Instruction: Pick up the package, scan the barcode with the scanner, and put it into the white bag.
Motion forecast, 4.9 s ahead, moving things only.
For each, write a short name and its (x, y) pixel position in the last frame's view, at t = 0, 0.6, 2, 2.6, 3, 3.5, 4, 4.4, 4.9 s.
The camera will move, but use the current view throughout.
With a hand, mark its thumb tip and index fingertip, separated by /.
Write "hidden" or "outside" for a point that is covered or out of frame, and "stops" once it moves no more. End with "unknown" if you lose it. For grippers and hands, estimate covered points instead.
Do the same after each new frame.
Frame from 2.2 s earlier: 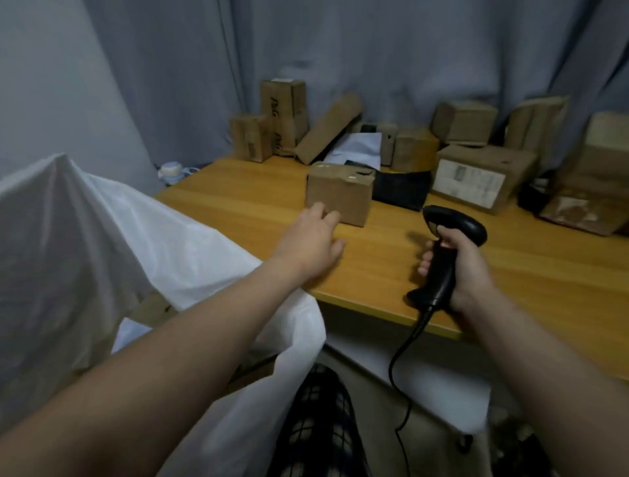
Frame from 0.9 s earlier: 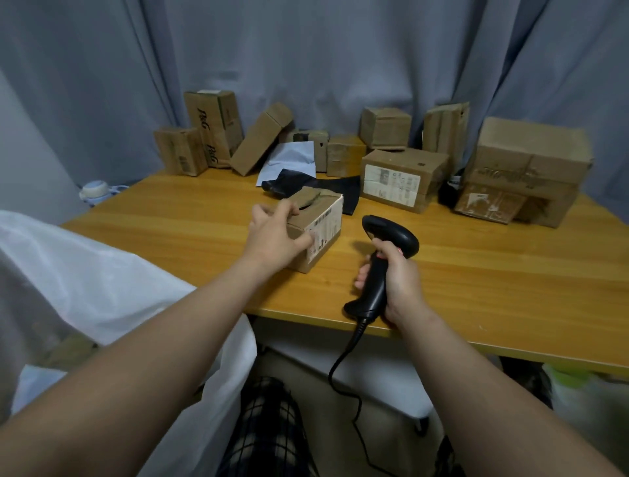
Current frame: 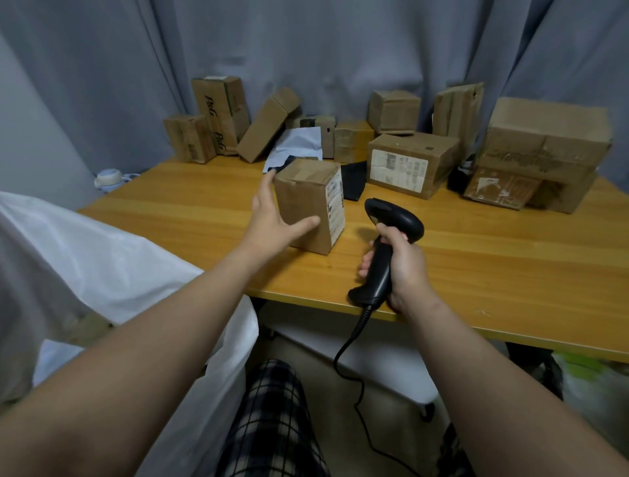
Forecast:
black corded barcode scanner: (384, 251) (389, 250) (344, 233) (185, 308) (188, 311) (355, 236) (400, 222) (390, 224) (410, 247)
small cardboard box with white label: (311, 205) (310, 216) (278, 196) (87, 323) (104, 352) hidden hidden hidden hidden
black plastic mailer labeled 102: (351, 179) (351, 179) (351, 179) (351, 179) (351, 179) (351, 179) (351, 179) (316, 184) (307, 230)
left hand: (318, 217)/(274, 167) (323, 236)/(278, 192) (284, 213)/(238, 180) (96, 338)/(70, 278) (126, 346)/(111, 315) (258, 236)/(249, 209) (345, 203)/(341, 174) (343, 203)/(341, 185) (326, 234)/(329, 234)
right hand: (373, 225)/(366, 241) (379, 228)/(369, 244) (320, 229)/(332, 248) (166, 323)/(185, 336) (167, 322)/(191, 327) (341, 209)/(343, 224) (390, 196)/(384, 214) (380, 200)/(380, 216) (403, 219)/(399, 235)

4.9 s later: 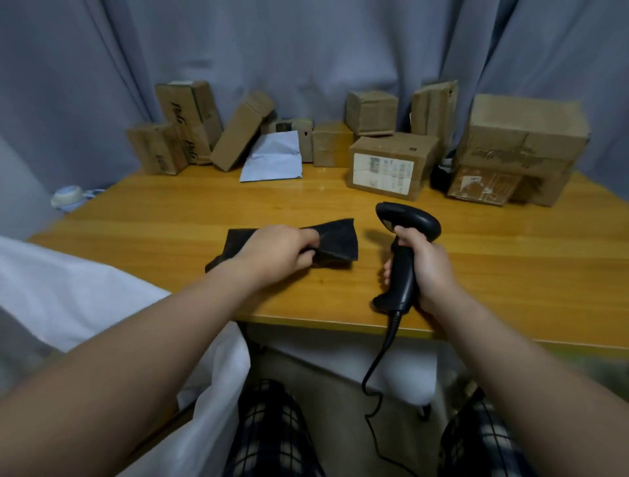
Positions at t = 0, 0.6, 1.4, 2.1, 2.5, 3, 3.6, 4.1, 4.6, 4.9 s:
black corded barcode scanner: (403, 256) (417, 262) (416, 198) (425, 227) (402, 230) (425, 214) (369, 247) (361, 248) (354, 261) (348, 257)
black plastic mailer labeled 102: (295, 245) (320, 252) (349, 206) (351, 194) (315, 209) (320, 178) (297, 189) (285, 192) (275, 194) (278, 193)
left hand: (315, 248)/(318, 247) (319, 209)/(307, 229) (361, 187)/(361, 180) (322, 208)/(323, 208) (289, 201)/(292, 199) (283, 168)/(278, 169) (250, 176)/(251, 175) (239, 180)/(238, 180) (232, 188)/(231, 186) (230, 184)/(230, 181)
right hand: (394, 227)/(391, 243) (411, 234)/(401, 254) (385, 210)/(415, 193) (381, 230)/(388, 224) (369, 226)/(375, 235) (398, 206)/(399, 210) (341, 241)/(343, 260) (334, 244)/(337, 258) (328, 265)/(331, 285) (319, 263)/(324, 270)

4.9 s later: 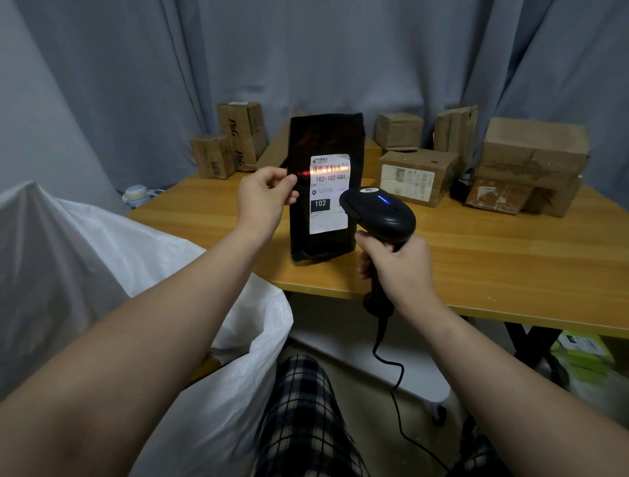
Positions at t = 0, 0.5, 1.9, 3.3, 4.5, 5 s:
black corded barcode scanner: (379, 233) (253, 253) (464, 236) (456, 230) (436, 230) (447, 176)
black plastic mailer labeled 102: (325, 187) (189, 254) hidden hidden hidden hidden
oblong cardboard box with large white label: (418, 176) (418, 176) (418, 176) (402, 198) (366, 204) (368, 206)
left hand: (291, 177)/(289, 176) (146, 218)/(149, 221) (387, 220)/(382, 213) (400, 214)/(403, 184) (362, 213)/(328, 188) (370, 209)/(331, 195)
right hand: (357, 237)/(360, 243) (228, 260)/(248, 273) (459, 210)/(450, 223) (458, 210)/(452, 222) (416, 226)/(419, 236) (419, 166)/(426, 186)

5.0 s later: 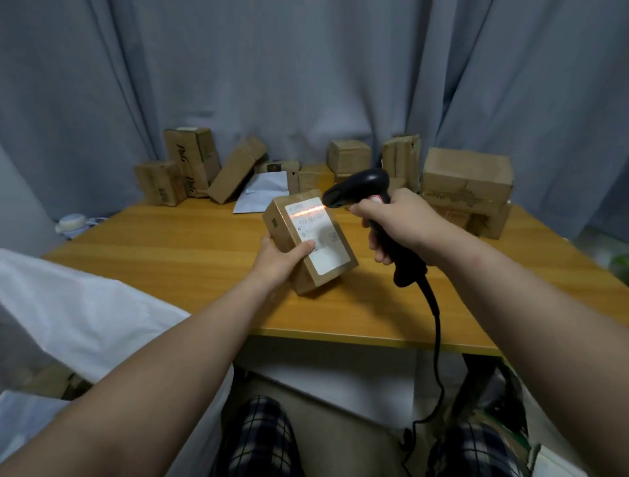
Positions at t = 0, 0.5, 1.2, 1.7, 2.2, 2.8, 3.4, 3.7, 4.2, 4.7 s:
black corded barcode scanner: (378, 214) (363, 200) (132, 326) (135, 334) (142, 334) (341, 263) (561, 184) (536, 183) (514, 212) (399, 224)
oblong cardboard box with large white label: (310, 241) (307, 245) outside outside outside outside stops
wide cardboard box labeled 122: (468, 177) (468, 177) (468, 177) (468, 177) (468, 177) (468, 177) (475, 167) (464, 172) (449, 191) (341, 202)
cardboard box printed moody: (442, 220) (442, 220) (442, 220) (442, 220) (442, 220) (442, 220) (442, 220) (442, 220) (424, 238) (330, 252)
small cardboard box with pale green label: (489, 222) (489, 222) (489, 222) (489, 222) (489, 222) (489, 222) (489, 222) (489, 222) (477, 242) (440, 236)
left hand: (313, 242)/(276, 227) (311, 244)/(277, 235) (26, 349)/outside (17, 387)/outside (58, 365)/(26, 333) (277, 259)/(271, 240) (452, 162)/(418, 171) (448, 160)/(423, 170) (420, 177)/(407, 183) (311, 190)/(306, 201)
right hand: (351, 205)/(359, 223) (333, 193)/(345, 212) (88, 337)/(100, 330) (107, 339)/(117, 337) (113, 336)/(124, 334) (325, 241)/(322, 253) (560, 163)/(549, 168) (536, 165)/(516, 169) (507, 194)/(495, 202) (385, 205)/(382, 211)

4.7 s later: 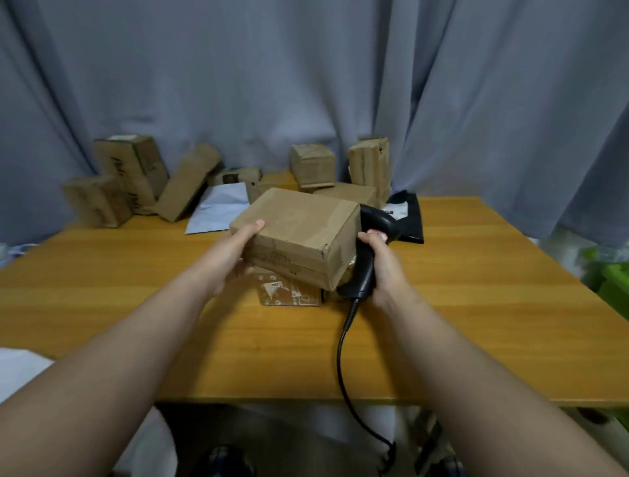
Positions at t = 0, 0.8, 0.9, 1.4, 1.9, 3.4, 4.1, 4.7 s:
black corded barcode scanner: (368, 254) (360, 317) (353, 330) (334, 341) (331, 361) (172, 381) (89, 469) outside
wide cardboard box labeled 122: (298, 236) (251, 390) (230, 391) (223, 377) (245, 348) outside outside hidden
cardboard box printed moody: (291, 287) (293, 247) stops
small cardboard box with pale green label: (414, 258) (338, 257) stops
left hand: (263, 219)/(260, 230) (233, 311)/(235, 292) (245, 328)/(216, 276) (247, 288)/(249, 260) (245, 271)/(251, 249) outside outside outside
right hand: (351, 234)/(348, 237) (328, 314)/(339, 302) (323, 322)/(331, 310) (310, 331)/(316, 330) (311, 378)/(328, 391) (124, 411)/(144, 365) outside outside

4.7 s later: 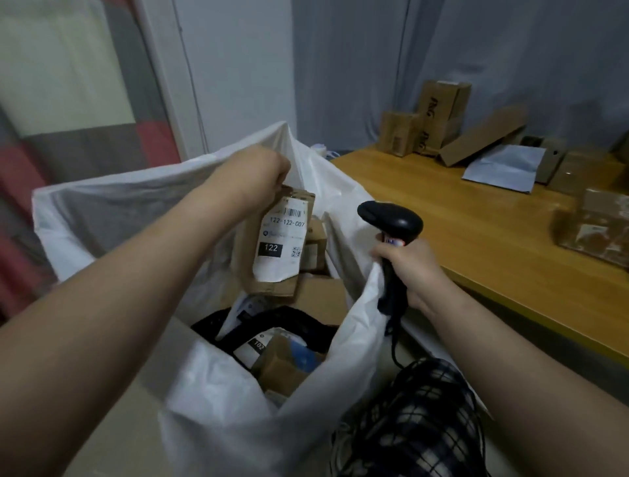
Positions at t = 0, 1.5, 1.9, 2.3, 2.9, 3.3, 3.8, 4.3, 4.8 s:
black corded barcode scanner: (392, 244) outside outside outside outside outside outside outside outside
cardboard box printed moody: (599, 226) (617, 225) (565, 223) (570, 235) (586, 230) (596, 278) (585, 280) (573, 272) (594, 264)
left hand: (275, 182)/(276, 185) outside outside/(582, 211) (588, 227)/(601, 219) outside (608, 211)/(576, 208) (607, 254)/(585, 263) (590, 243)/(563, 231) (598, 257)/(601, 216)
right hand: (370, 250)/(372, 241) outside outside outside outside outside outside outside outside

